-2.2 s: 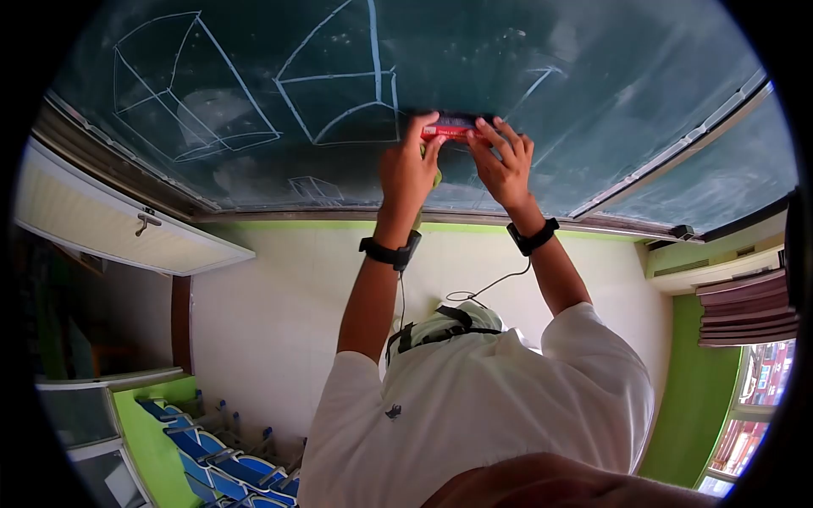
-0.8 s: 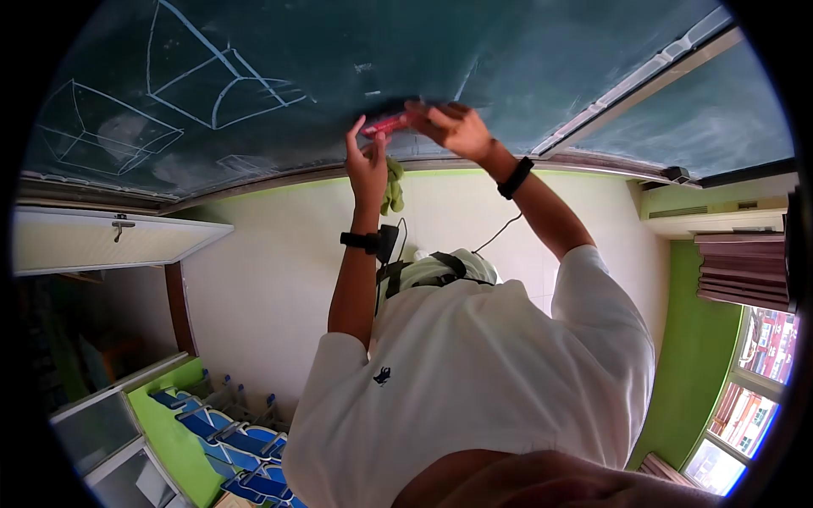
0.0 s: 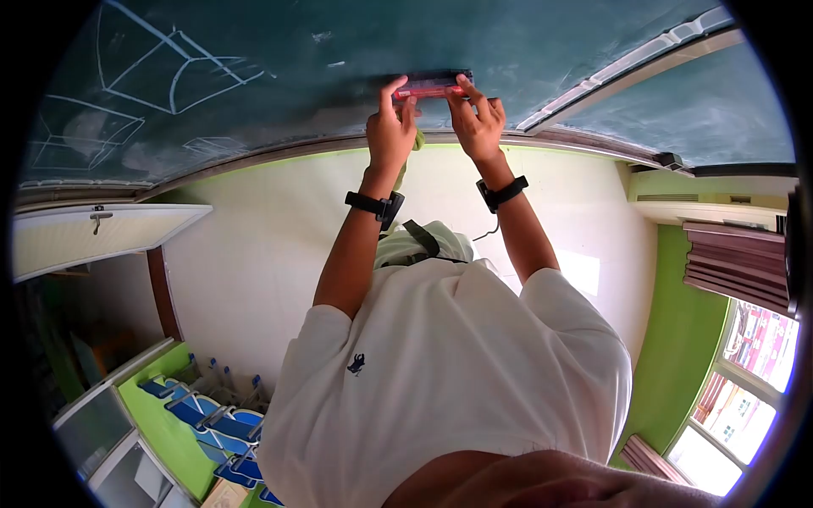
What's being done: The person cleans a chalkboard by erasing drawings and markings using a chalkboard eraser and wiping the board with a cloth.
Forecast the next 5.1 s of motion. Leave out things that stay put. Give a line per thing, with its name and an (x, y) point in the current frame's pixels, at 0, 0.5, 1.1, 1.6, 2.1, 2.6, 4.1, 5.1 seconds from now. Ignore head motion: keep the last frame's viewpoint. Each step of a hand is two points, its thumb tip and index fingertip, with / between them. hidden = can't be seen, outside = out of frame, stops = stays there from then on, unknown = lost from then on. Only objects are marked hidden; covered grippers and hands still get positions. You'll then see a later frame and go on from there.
red and dark blue chalkboard eraser: (431, 86) (539, 68) (433, 92) (314, 118) (368, 106) (266, 12) (93, 163) hidden
green cloth: (414, 144) (439, 160) (260, 211) (243, 187) (150, 196) (112, 204) (105, 210) hidden
left hand: (415, 99)/(403, 83) (465, 117)/(463, 80) (269, 177)/(271, 188) (223, 163)/(232, 164) (124, 181)/(120, 182) (89, 184)/(91, 181) (90, 185)/(91, 180) unknown
right hand: (458, 100)/(450, 92) (516, 86)/(560, 75) (408, 105)/(435, 102) (296, 134)/(322, 126) (348, 119)/(377, 109) (254, 32)/(282, 3) (100, 173)/(91, 171) unknown

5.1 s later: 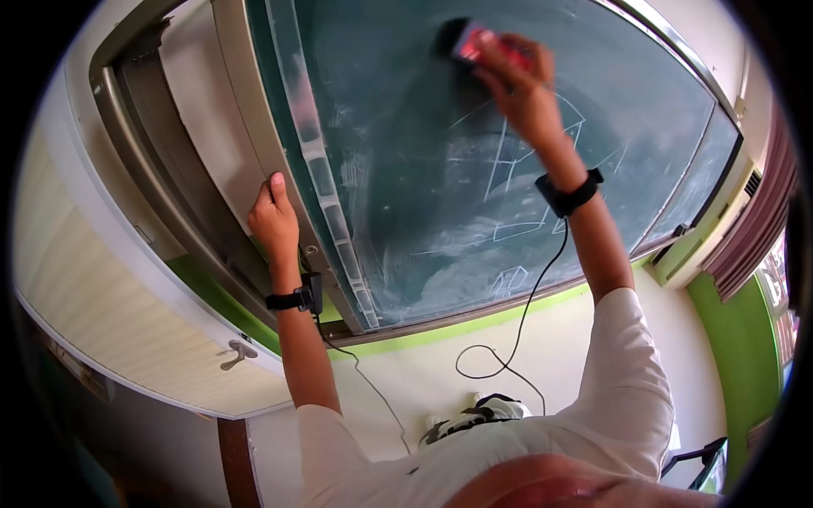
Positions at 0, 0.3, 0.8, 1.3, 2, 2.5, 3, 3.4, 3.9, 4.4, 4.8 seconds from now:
red and dark blue chalkboard eraser: (489, 48) (558, 93) (586, 88) (562, 88) (438, 233) (410, 268) (420, 268) (460, 236) (514, 192) (517, 251) (527, 222)
green cloth: hidden hidden hidden hidden hidden hidden hidden (298, 236) (294, 234) (300, 252) (300, 260)
left hand: (278, 174)/(280, 183) (278, 174)/(281, 185) (276, 175)/(279, 185) (272, 173)/(273, 180) (270, 175)/(279, 191) (274, 174)/(282, 193) (269, 177)/(280, 207) (269, 176)/(275, 190) (267, 176)/(271, 191) (259, 182)/(262, 201) (257, 182)/(254, 204)
right hand: (482, 74)/(481, 39) (543, 102)/(567, 85) (570, 95)/(589, 79) (551, 70)/(564, 45) (445, 246)/(431, 240) (417, 278)/(400, 274) (429, 282)/(409, 276) (544, 133)/(548, 110) (528, 204)/(514, 194) (522, 259)/(509, 256) (613, 135)/(618, 118)

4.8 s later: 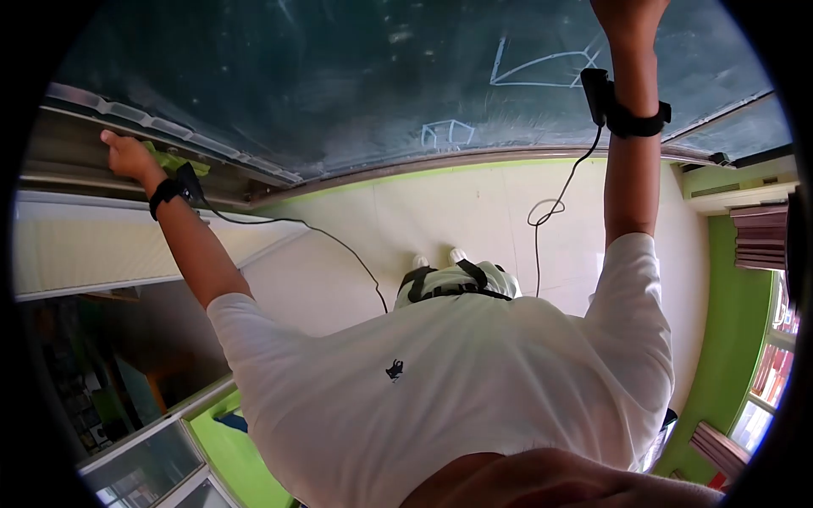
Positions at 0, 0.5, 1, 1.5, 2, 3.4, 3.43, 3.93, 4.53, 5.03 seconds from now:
red and dark blue chalkboard eraser: (410, 69) outside (282, 81) outside hidden (510, 42) (509, 49) (515, 87) (611, 12) (580, 99)
green cloth: (171, 160) (162, 158) (165, 161) (167, 154) (190, 169) (523, 118) (525, 125) (516, 155) (619, 96) (569, 163)
left hand: (106, 132)/(125, 133) (110, 128)/(126, 130) (108, 128)/(123, 125) (111, 128)/(126, 121) (128, 150)/(140, 155) (511, 52)/(501, 50) (509, 59)/(500, 58) (514, 98)/(502, 95) (635, 30)/(633, 2) (566, 108)/(562, 91)

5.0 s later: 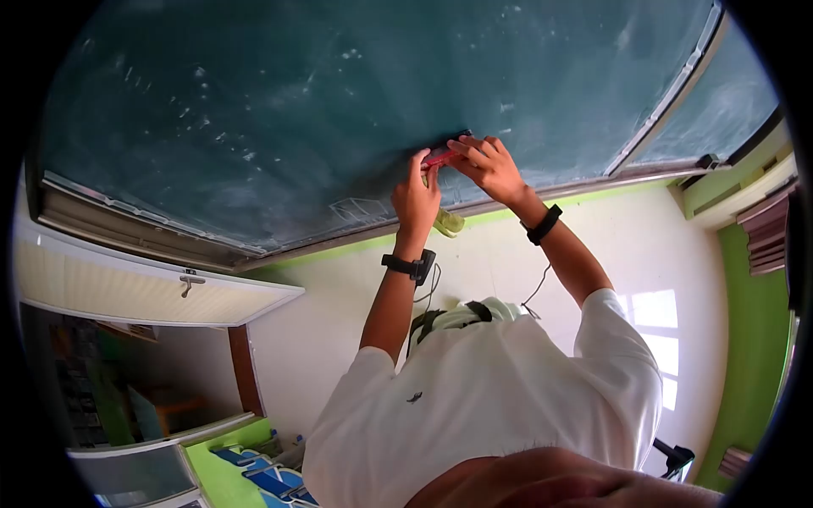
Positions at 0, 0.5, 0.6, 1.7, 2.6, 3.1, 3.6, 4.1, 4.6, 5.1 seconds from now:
red and dark blue chalkboard eraser: (446, 151) outside (298, 25) (339, 208) (356, 210) (370, 221) (385, 213) (374, 186) (367, 211) (461, 199)
green cloth: (446, 221) (294, 158) (295, 171) (353, 248) (359, 246) (373, 253) (390, 248) (372, 231) (379, 267) (400, 262)
left hand: (435, 165)/(424, 150) (282, 33)/(253, 4) (284, 56)/(250, 24) (330, 207)/(345, 212) (347, 210)/(352, 218) (362, 220)/(356, 228) (378, 214)/(372, 219) (364, 194)/(357, 202) (356, 218)/(371, 218) (378, 229)/(381, 231)
right hand: (465, 165)/(452, 156) (349, 15)/outside (342, 34)/(297, 16) (358, 213)/(335, 203) (363, 204)/(363, 217) (377, 214)/(376, 223) (392, 207)/(390, 215) (386, 181)/(388, 189) (359, 212)/(371, 217) (456, 199)/(466, 203)

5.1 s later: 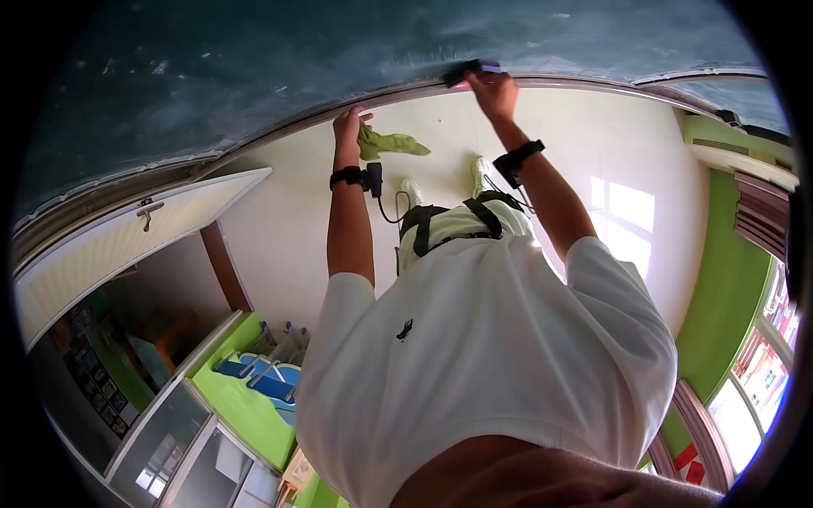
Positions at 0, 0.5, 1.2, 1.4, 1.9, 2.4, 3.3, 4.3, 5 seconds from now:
red and dark blue chalkboard eraser: (471, 74) (481, 54) outside (540, 4) (549, 50) (577, 5) hidden hidden hidden
green cloth: (387, 142) (348, 139) (440, 142) (533, 101) (537, 111) (569, 80) (425, 122) (489, 70) (383, 147)
left hand: (358, 105)/(362, 106) (324, 108)/(325, 107) (441, 66)/(461, 72) (526, 11)/(548, 30) (545, 55)/(549, 62) (589, 15)/(579, 27) (426, 25)/(438, 47) (513, 52)/(507, 73) (419, 84)/(430, 96)
right hand: (465, 73)/(476, 79) (483, 50)/(497, 61) outside/(521, 11) outside/(554, 17) (559, 48)/(557, 58) (609, 5)/(582, 21) unknown

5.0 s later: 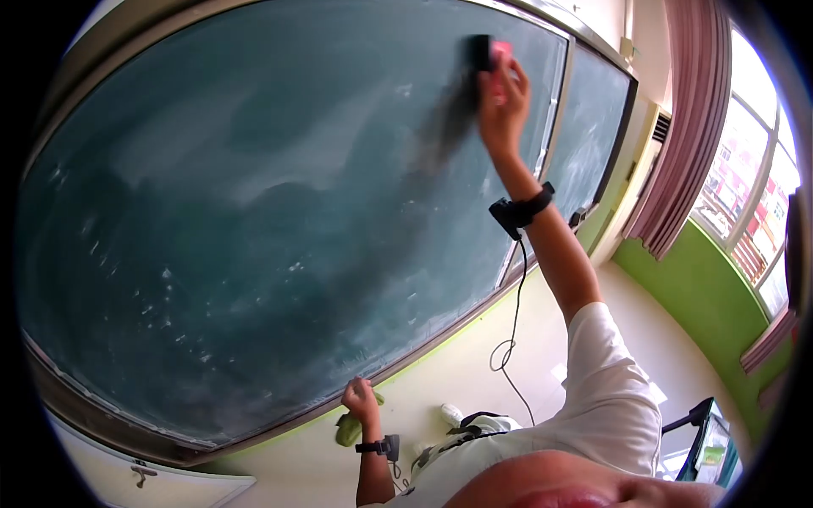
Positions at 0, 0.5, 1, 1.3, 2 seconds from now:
red and dark blue chalkboard eraser: (492, 63) (545, 89) (483, 265) (503, 287) (520, 267)
green cloth: (349, 425) (419, 394) (454, 374) (484, 363) (510, 342)
left hand: (357, 377)/(367, 383) (395, 374)/(403, 378) (425, 371)/(431, 371) (454, 357)/(461, 359) (476, 340)/(486, 342)
right hand: (483, 81)/(500, 60) (533, 102)/(542, 84) (492, 273)/(486, 266) (507, 297)/(507, 284) (519, 261)/(526, 271)

